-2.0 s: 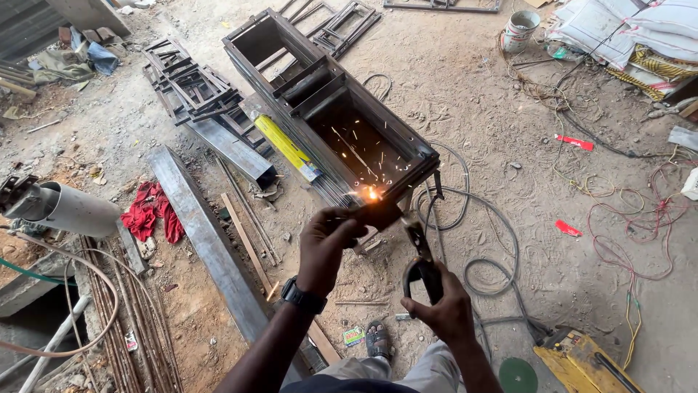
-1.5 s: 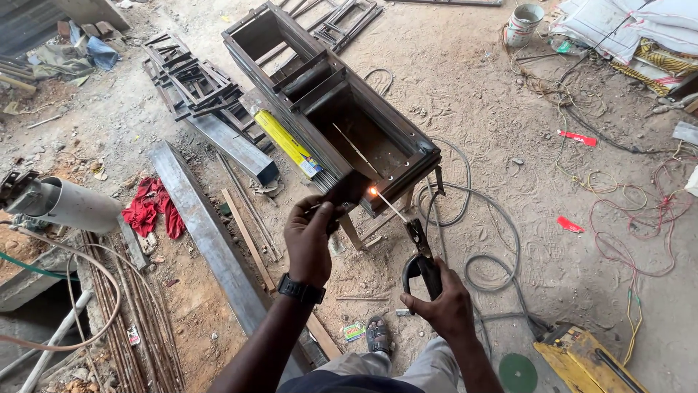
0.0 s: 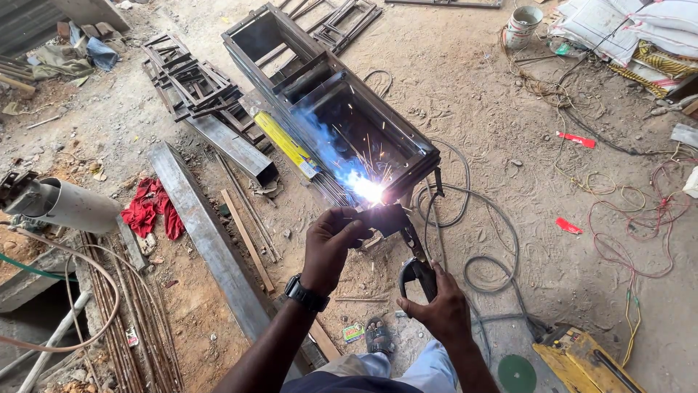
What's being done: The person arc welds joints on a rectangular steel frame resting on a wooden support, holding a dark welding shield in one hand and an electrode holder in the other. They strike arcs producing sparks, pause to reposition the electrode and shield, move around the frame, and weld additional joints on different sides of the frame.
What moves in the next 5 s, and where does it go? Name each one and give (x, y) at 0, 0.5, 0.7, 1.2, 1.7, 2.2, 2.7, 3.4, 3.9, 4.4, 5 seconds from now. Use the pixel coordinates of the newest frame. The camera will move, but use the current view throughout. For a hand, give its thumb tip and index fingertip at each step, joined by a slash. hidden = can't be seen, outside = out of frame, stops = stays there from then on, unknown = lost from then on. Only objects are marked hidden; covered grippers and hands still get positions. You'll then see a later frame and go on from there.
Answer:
dark welding shield glass: (381, 219) (382, 220) (383, 220) (382, 220) (384, 221) (344, 196) (333, 188) (394, 226) stops
black electrode holder with rod: (421, 267) (421, 267) (421, 267) (420, 268) (420, 269) (425, 275) (401, 288) stops
left hand: (358, 224)/(358, 213) (357, 224)/(358, 214) (357, 224)/(356, 214) (357, 224)/(357, 214) (358, 225)/(359, 214) (325, 210)/(322, 203) (313, 204)/(308, 196) (366, 224)/(365, 212) (373, 226)/(373, 217) stops
right hand: (400, 302)/(438, 262) (400, 301)/(437, 262) (401, 301)/(437, 262) (398, 302)/(437, 260) (398, 301)/(435, 260) (400, 302)/(420, 279) (377, 308)/(393, 291) stops

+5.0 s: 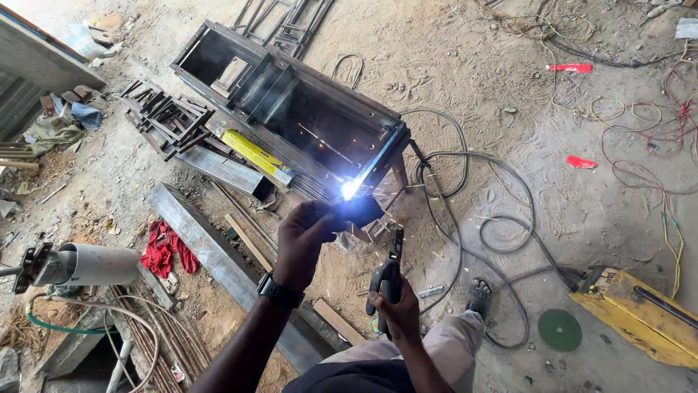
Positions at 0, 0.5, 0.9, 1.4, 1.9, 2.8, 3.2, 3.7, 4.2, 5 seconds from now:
dark welding shield glass: (358, 212) (339, 200) (307, 185) (362, 215) (361, 215) (312, 187) (314, 187) (357, 213) (357, 213) (343, 203)
left hand: (332, 216)/(330, 207) (318, 212)/(315, 203) (288, 201)/(283, 196) (333, 219)/(332, 207) (334, 218)/(332, 209) (293, 205)/(290, 198) (294, 204)/(288, 199) (331, 217)/(328, 208) (330, 217)/(329, 208) (322, 213)/(320, 205)

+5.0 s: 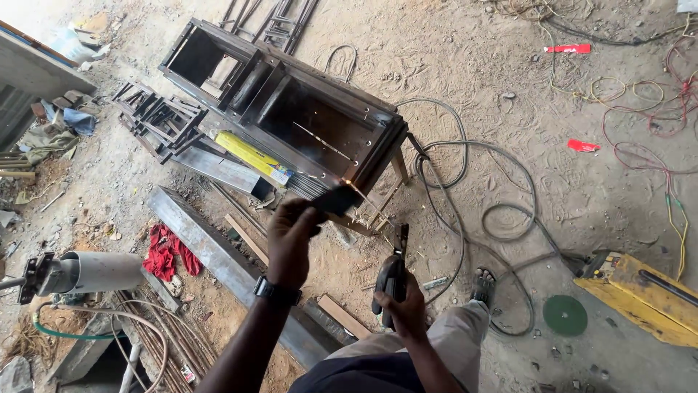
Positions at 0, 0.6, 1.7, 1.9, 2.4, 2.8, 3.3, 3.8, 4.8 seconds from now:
dark welding shield glass: (336, 200) (325, 197) (352, 213) (352, 213) (352, 213) (352, 212) (350, 212) (297, 190) (357, 218)
left hand: (315, 211)/(313, 203) (299, 210)/(295, 201) (325, 216)/(325, 208) (325, 217)/(324, 207) (325, 217)/(324, 207) (325, 217)/(324, 207) (324, 217)/(323, 207) (278, 206)/(272, 201) (330, 220)/(329, 209)

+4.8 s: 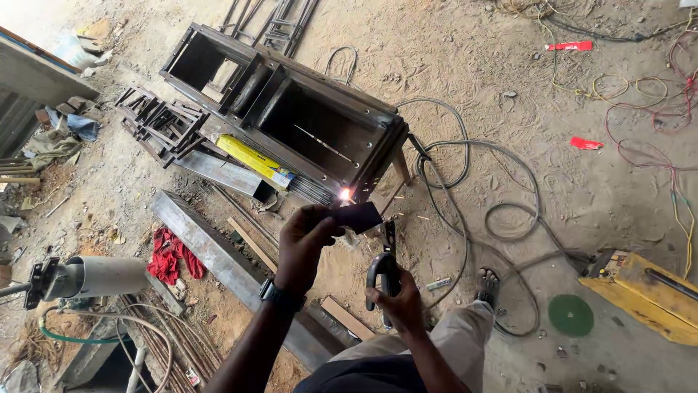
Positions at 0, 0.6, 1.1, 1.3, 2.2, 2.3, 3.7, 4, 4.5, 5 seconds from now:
dark welding shield glass: (357, 217) (353, 216) (348, 217) (345, 217) (303, 192) (298, 192) (355, 216) (355, 216) (296, 187) (321, 196)
black electrode holder with rod: (388, 265) (388, 267) (391, 265) (404, 266) (395, 264) (392, 264) (388, 263) stops
left hand: (329, 219)/(329, 209) (325, 219)/(325, 208) (320, 220)/(318, 209) (317, 221)/(315, 210) (285, 208)/(280, 203) (282, 208)/(276, 203) (331, 217)/(331, 211) (331, 221)/(330, 213) (283, 207)/(276, 199) (294, 209)/(289, 202)
right hand: (370, 291)/(385, 269) (370, 293)/(388, 266) (379, 291)/(398, 262) (418, 267)/(389, 268) (372, 292)/(392, 263) (369, 293)/(387, 265) (364, 293)/(389, 259) (364, 292)/(384, 264) (368, 283)/(387, 255) (364, 288)/(384, 258)

